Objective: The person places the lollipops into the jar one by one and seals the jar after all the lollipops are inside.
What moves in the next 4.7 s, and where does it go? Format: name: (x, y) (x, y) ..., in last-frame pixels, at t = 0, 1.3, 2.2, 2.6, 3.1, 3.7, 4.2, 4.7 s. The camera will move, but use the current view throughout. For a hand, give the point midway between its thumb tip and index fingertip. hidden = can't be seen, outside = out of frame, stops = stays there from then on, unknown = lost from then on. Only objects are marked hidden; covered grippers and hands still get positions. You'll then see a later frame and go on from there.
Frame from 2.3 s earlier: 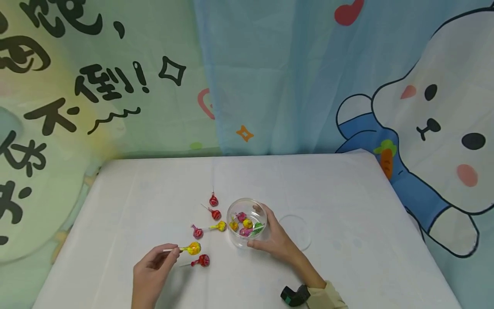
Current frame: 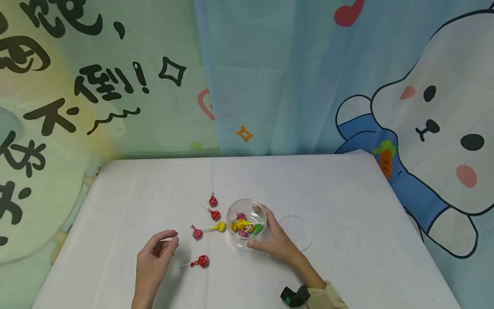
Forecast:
red lollipop: (202, 262) (202, 262) (201, 256) (196, 256) (192, 250) (190, 251) (217, 229) hidden
left hand: (189, 231) (198, 260) (202, 260) (197, 255) (192, 249) (189, 250) (214, 227) (222, 218)

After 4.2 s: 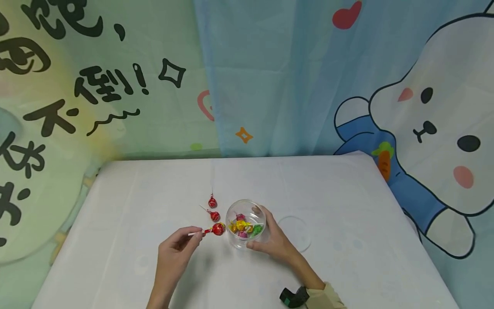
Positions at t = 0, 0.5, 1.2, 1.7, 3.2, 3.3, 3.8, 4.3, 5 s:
yellow lollipop: (220, 228) (220, 228) (220, 228) (220, 228) (208, 226) (208, 227) (224, 222) (240, 231) (240, 231)
left hand: (213, 228) (222, 219) (193, 222) (213, 224) (209, 223) (208, 222) (223, 216) (224, 210) (203, 213)

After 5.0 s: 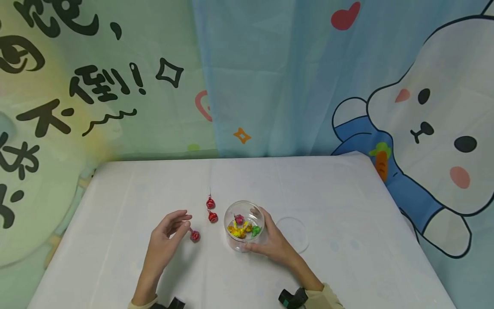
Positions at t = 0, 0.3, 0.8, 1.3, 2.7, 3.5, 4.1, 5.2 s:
red lollipop: (213, 217) (213, 217) (213, 217) (213, 217) (218, 225) (217, 224) (214, 216) (241, 223)
left hand: (201, 214) (195, 216) (196, 216) (205, 203) (213, 210) (220, 217) (210, 210) (207, 207)

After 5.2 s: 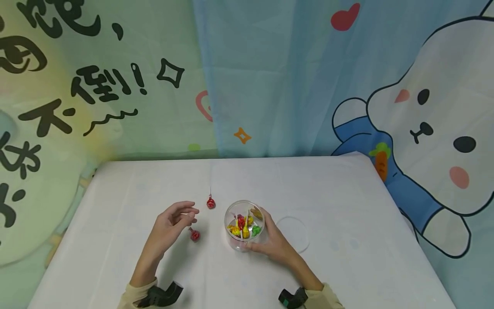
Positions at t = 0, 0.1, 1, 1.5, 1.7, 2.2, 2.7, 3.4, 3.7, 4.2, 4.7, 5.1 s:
pink lollipop: (194, 235) (194, 235) (194, 235) (194, 235) (194, 235) (200, 236) (187, 236) (220, 221) (252, 228) (256, 231) stops
left hand: (207, 207) (207, 207) (200, 213) (201, 218) (197, 221) (199, 229) (186, 230) (219, 217) (238, 211) (222, 209) (217, 191) (223, 185)

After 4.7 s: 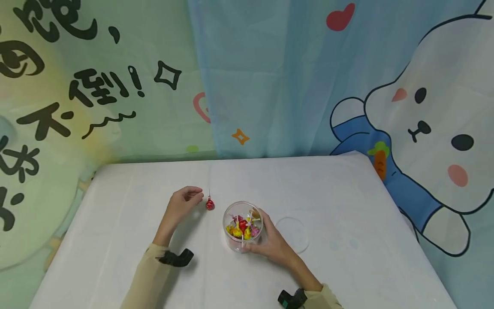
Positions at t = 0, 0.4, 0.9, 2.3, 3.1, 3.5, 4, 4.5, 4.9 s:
red lollipop: (210, 204) (210, 204) (210, 205) (201, 212) (250, 221) (254, 225) stops
left hand: (215, 192) (222, 186) (221, 188) (202, 209) (243, 208) (225, 209) (226, 213) (239, 221) (245, 223)

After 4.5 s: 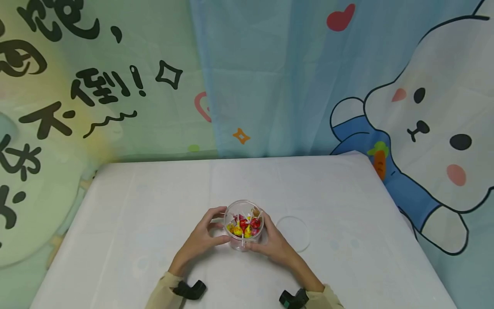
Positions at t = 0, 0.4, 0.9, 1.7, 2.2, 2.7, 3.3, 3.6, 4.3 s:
clear round plastic lid: (293, 234) (293, 234) (293, 234) (275, 221) (244, 218) stops
right hand: (260, 222) (263, 223) (301, 232) (282, 219) (253, 223) (253, 222) (251, 223) (251, 224) (254, 228)

